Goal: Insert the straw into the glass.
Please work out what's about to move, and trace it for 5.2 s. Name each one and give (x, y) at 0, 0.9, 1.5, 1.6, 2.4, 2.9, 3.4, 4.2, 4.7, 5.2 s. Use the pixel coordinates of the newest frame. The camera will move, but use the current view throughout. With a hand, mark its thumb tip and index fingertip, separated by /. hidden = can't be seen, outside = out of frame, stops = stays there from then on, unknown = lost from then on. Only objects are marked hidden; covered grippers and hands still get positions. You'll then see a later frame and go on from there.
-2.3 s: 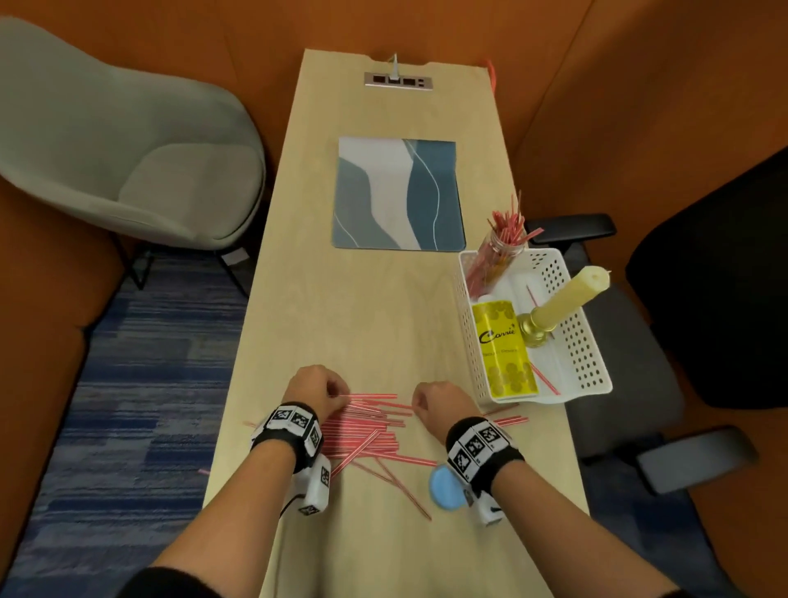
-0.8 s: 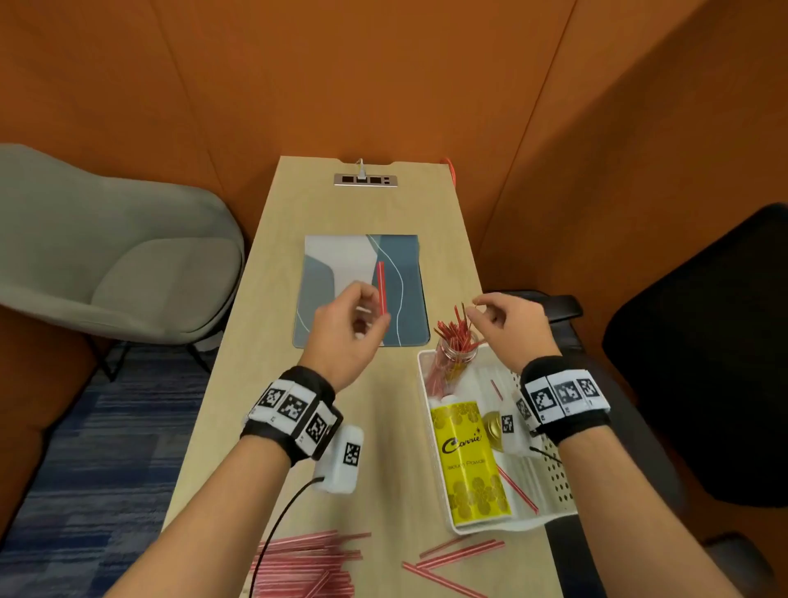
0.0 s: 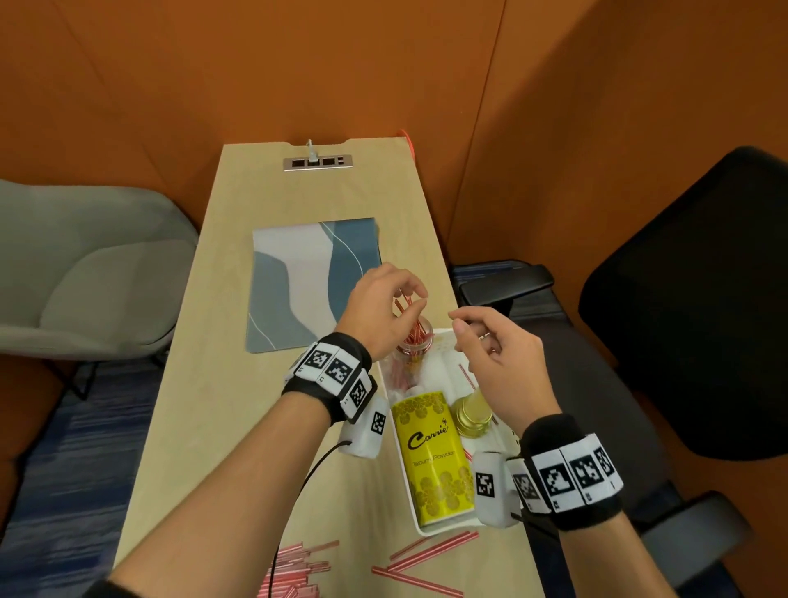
red striped straw: hidden (285, 567) (292, 555) (296, 549) hidden hidden hidden hidden hidden hidden
red striped straw: hidden (270, 560) (277, 545) (278, 533) (335, 269) (417, 294) hidden hidden hidden hidden
red striped straw: hidden hidden (273, 534) (273, 534) (273, 534) (273, 534) (279, 524) (288, 509) (306, 486) (298, 359)
red striped straw: hidden hidden hidden hidden hidden hidden hidden (319, 577) (401, 381) (409, 308)
left hand: (425, 300)/(425, 297) (250, 587)/(253, 568) (247, 547)/(255, 542) (248, 533)/(256, 529) (324, 258)/(323, 249) (430, 289)/(432, 267) (273, 414)/(275, 407) (282, 522)/(277, 525) (282, 497)/(284, 499) (297, 375)/(300, 356)
right hand: (460, 322)/(451, 316) (308, 566)/(311, 560) (318, 529)/(318, 529) (322, 517)/(322, 517) (432, 290)/(435, 274) (393, 436)/(400, 453) (304, 560)/(308, 542) (326, 562)/(324, 560) (394, 365)/(405, 389) (413, 291)/(419, 290)

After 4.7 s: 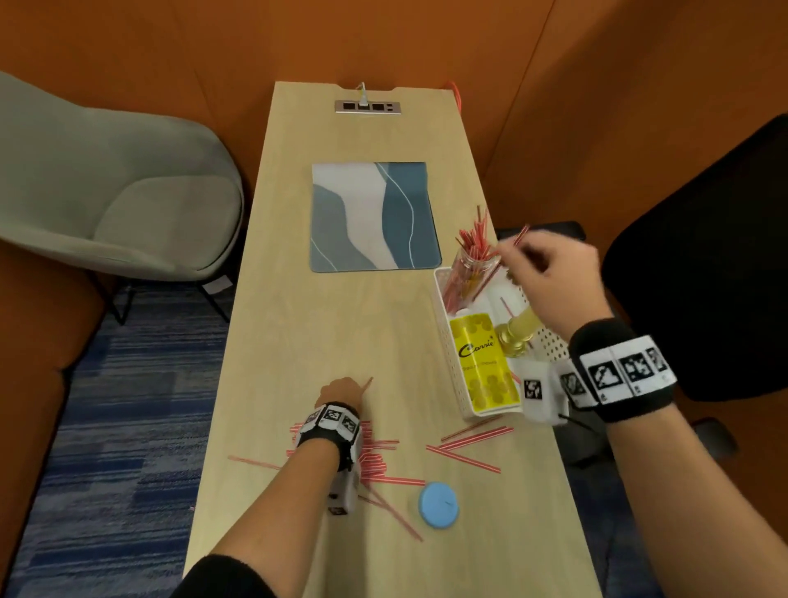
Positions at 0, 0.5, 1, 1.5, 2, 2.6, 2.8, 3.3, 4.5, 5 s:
red striped straw: (367, 385) (388, 261) (507, 188) hidden hidden hidden hidden hidden hidden hidden
red striped straw: (499, 265) (483, 227) hidden hidden hidden hidden hidden hidden hidden hidden
red striped straw: hidden hidden hidden hidden (351, 441) (386, 421) (394, 418) (522, 190) hidden hidden
red striped straw: hidden hidden hidden hidden (344, 423) (345, 418) (347, 389) (384, 219) hidden hidden
left hand: (350, 389)/(348, 393) (387, 274)/(393, 256) (506, 197)/(512, 188) (433, 251)/(426, 229) (328, 416)/(335, 406) (329, 415)/(331, 417) (326, 396)/(339, 392) (384, 228)/(377, 191) (440, 245)/(430, 220) (340, 425)/(343, 414)
right hand: (496, 250)/(500, 273) (490, 211)/(492, 213) (463, 327)/(468, 355) (395, 425)/(390, 412) (382, 437)/(383, 440) (403, 416)/(399, 412) (401, 407)/(401, 407) (551, 147)/(536, 168) (396, 426)/(395, 417) (374, 456)/(376, 451)

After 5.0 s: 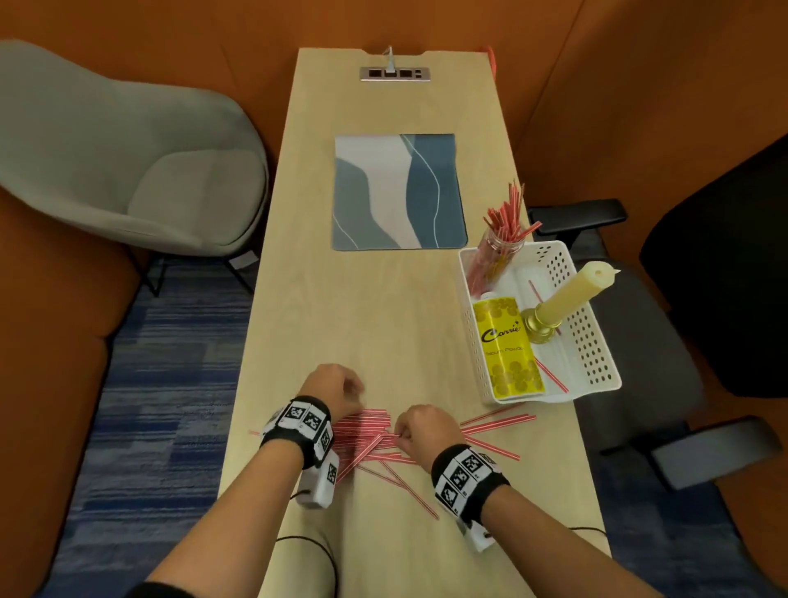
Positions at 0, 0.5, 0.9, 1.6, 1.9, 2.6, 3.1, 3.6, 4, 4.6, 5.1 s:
red striped straw: hidden (395, 414) (416, 403) hidden hidden hidden hidden hidden hidden hidden hidden
red striped straw: hidden (379, 389) (384, 360) (486, 150) (522, 171) (491, 307) stops
red striped straw: hidden hidden hidden hidden hidden hidden hidden (403, 428) (485, 323) (516, 340) (516, 340)
red striped straw: hidden hidden hidden hidden hidden hidden hidden (376, 389) (377, 375) (470, 292) (423, 356)
left hand: (359, 403)/(363, 393) (361, 397)/(363, 400) (374, 370)/(389, 353) (504, 133)/(501, 118) (542, 157)/(560, 121) (485, 213)/(485, 182) (362, 408)/(363, 392) (367, 395)/(363, 394) (375, 377)/(375, 379) (502, 302)/(498, 291) (378, 354)/(394, 347)
right hand: (392, 435)/(394, 430) (424, 421)/(426, 421) (427, 404)/(436, 401) (549, 177)/(556, 164) (522, 267)/(525, 270) (418, 420)/(418, 405) (411, 424)/(415, 424) (426, 437)/(427, 435) (510, 338)/(506, 334) (437, 441)/(439, 447) (404, 436)/(404, 414)

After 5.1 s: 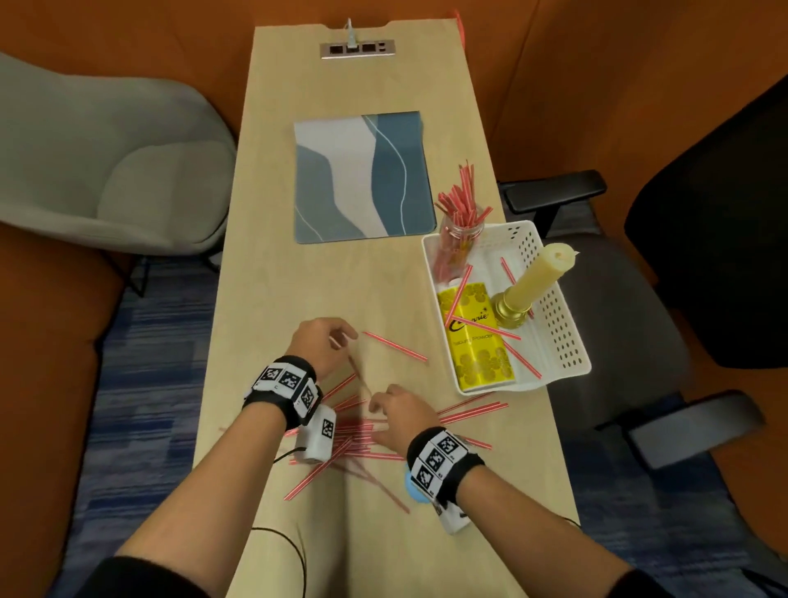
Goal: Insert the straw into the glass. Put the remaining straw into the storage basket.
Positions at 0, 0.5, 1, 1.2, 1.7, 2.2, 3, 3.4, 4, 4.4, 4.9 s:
red striped straw: (396, 346) (396, 346) (396, 346) (396, 346) (391, 345) (385, 343) (466, 309) hidden hidden hidden hidden
red striped straw: hidden (362, 413) (455, 309) hidden hidden hidden hidden hidden hidden hidden hidden
red striped straw: hidden hidden (344, 371) (372, 325) (490, 299) hidden hidden hidden hidden hidden hidden
red striped straw: hidden hidden hidden hidden hidden hidden (348, 380) (376, 321) (484, 295) hidden hidden
red striped straw: hidden hidden hidden hidden hidden hidden (376, 395) (376, 395) (381, 390) (384, 387) (463, 333)
left hand: (342, 350)/(358, 342) (330, 403)/(322, 396) (330, 380)/(327, 382) (357, 339)/(356, 341) (486, 273)/(478, 284) (324, 388)/(325, 385) (331, 389)/(327, 392) (359, 334)/(360, 338) (456, 279)/(448, 281) (336, 370)/(337, 371) (362, 425)/(356, 405)
right hand: (374, 431)/(374, 408) (384, 426)/(386, 424) (465, 329)/(477, 337) (452, 370)/(465, 372) (395, 430)/(401, 429) (401, 357)/(402, 344) (464, 326)/(465, 330) (423, 393)/(419, 394) (401, 406)/(405, 407) (412, 407)/(411, 410) (477, 346)/(472, 344)

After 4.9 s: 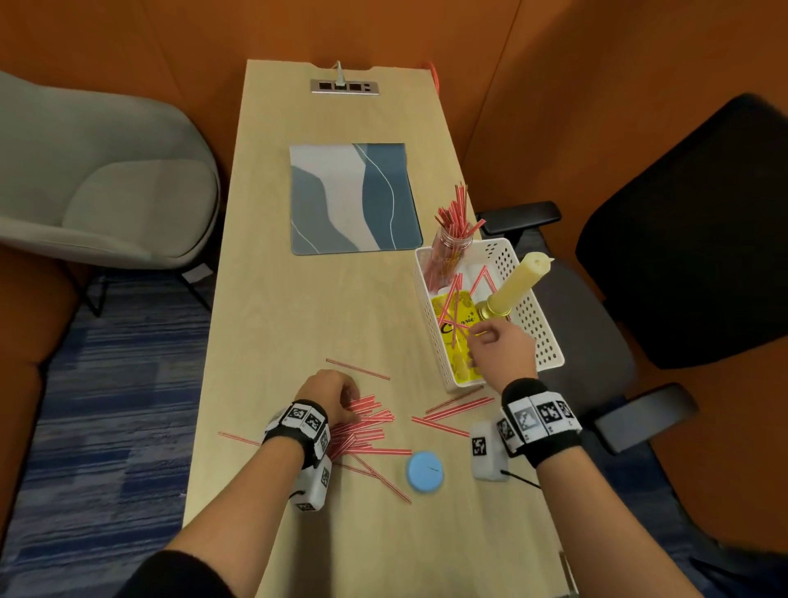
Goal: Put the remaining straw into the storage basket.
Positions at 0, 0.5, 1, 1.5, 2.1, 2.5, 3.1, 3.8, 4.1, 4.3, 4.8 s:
red striped straw: (357, 369) (357, 369) (357, 369) (357, 369) (357, 393) (339, 361) (336, 364) hidden hidden hidden hidden
red striped straw: (362, 401) (375, 387) (470, 268) hidden hidden hidden hidden hidden hidden hidden hidden
red striped straw: (441, 427) (420, 418) (421, 419) (442, 336) hidden hidden hidden hidden hidden hidden hidden
red striped straw: hidden hidden hidden hidden hidden (429, 414) (422, 373) hidden hidden hidden hidden
red striped straw: hidden hidden hidden hidden hidden hidden (433, 415) (437, 414) (432, 416) (424, 416) (441, 341)
left hand: (364, 421)/(356, 403) (354, 388)/(356, 392) (460, 274)/(455, 274) (356, 346)/(371, 347) (358, 371)/(356, 371) (346, 381)/(343, 380) (313, 379)/(317, 383) (450, 282)/(454, 282) (423, 307)/(425, 309) (366, 373)/(367, 375) (351, 414)/(349, 410)
right hand: (472, 339)/(468, 336) (427, 416)/(418, 414) (419, 414)/(426, 414) (434, 341)/(441, 346) (434, 395)/(421, 390) (441, 410)/(427, 403) (423, 377)/(423, 377) (449, 425)/(437, 421) (440, 414)/(432, 406) (432, 413)/(429, 414) (448, 350)/(444, 348)

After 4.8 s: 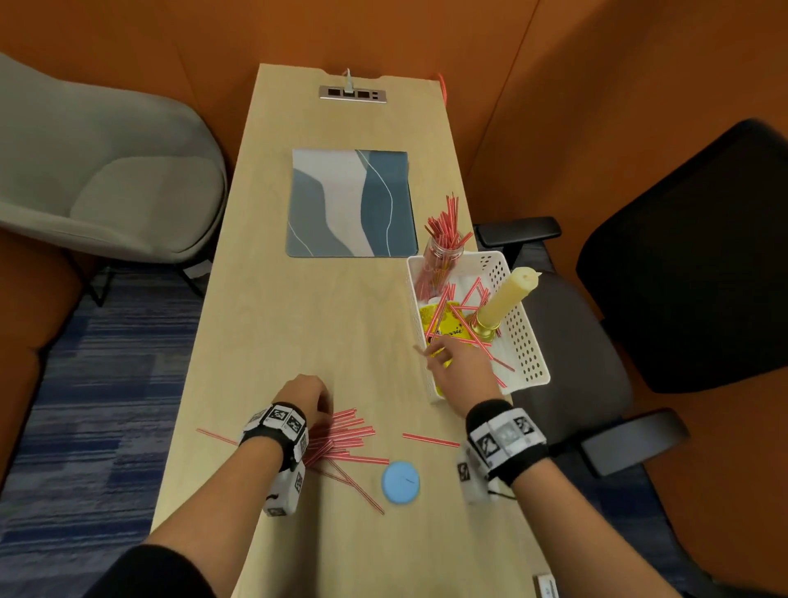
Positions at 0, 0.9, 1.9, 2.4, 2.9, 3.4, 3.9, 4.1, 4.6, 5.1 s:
red striped straw: (431, 440) (419, 440) (442, 341) hidden hidden hidden hidden hidden hidden hidden
red striped straw: (342, 414) (445, 308) hidden hidden hidden hidden hidden hidden hidden hidden
red striped straw: hidden hidden (337, 413) (333, 394) (437, 297) hidden hidden hidden hidden hidden
red striped straw: hidden hidden hidden (345, 437) (382, 424) (458, 348) (459, 340) stops
red striped straw: hidden hidden hidden hidden hidden hidden (339, 412) (341, 412) (354, 363) (444, 307)
red striped straw: hidden hidden hidden hidden hidden hidden hidden (348, 443) (361, 434) (379, 418)
left hand: (331, 420)/(329, 415) (455, 287)/(449, 284) (324, 421)/(323, 417) (317, 395)/(320, 401) (427, 293)/(432, 292) (330, 349)/(342, 351) (332, 422)/(331, 415) (334, 420)/(329, 416) (352, 369)/(350, 369) (456, 285)/(445, 268)
right hand: (430, 360)/(426, 358) (424, 441)/(425, 439) (418, 363)/(410, 366) (357, 440)/(361, 436) (389, 427)/(387, 431) (462, 341)/(455, 337) (373, 427)/(369, 423) (359, 453)/(360, 442) (382, 443)/(375, 444) (402, 433)/(398, 430)

